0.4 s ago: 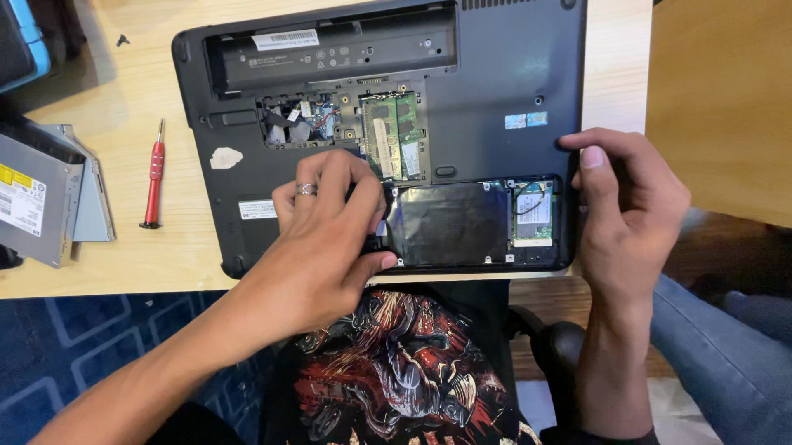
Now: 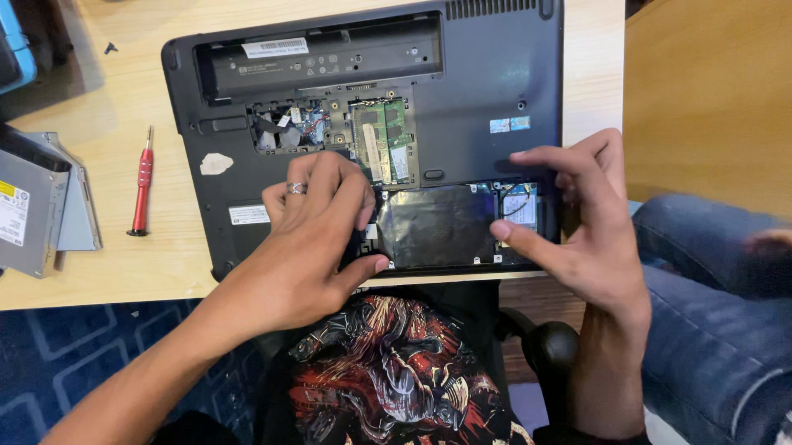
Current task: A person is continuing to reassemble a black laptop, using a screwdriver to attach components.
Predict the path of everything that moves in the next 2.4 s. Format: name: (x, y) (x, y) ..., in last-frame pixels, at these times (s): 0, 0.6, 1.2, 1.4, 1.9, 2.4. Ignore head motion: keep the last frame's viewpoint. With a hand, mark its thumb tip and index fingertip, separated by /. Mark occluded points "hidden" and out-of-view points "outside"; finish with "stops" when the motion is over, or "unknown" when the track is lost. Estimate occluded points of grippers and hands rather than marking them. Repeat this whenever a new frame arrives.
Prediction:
black laptop: (374, 143) (364, 148) (325, 156) (313, 162) (293, 165) (293, 165)
left hand: (383, 260)/(355, 232) (385, 258)/(351, 233) (202, 266)/(208, 251) (202, 266)/(216, 251) (193, 268)/(207, 250) (192, 266)/(211, 250)
right hand: (492, 225)/(519, 159) (479, 232)/(510, 164) (479, 256)/(502, 174) (449, 246)/(475, 196) (360, 275)/(360, 195) (364, 273)/(359, 201)

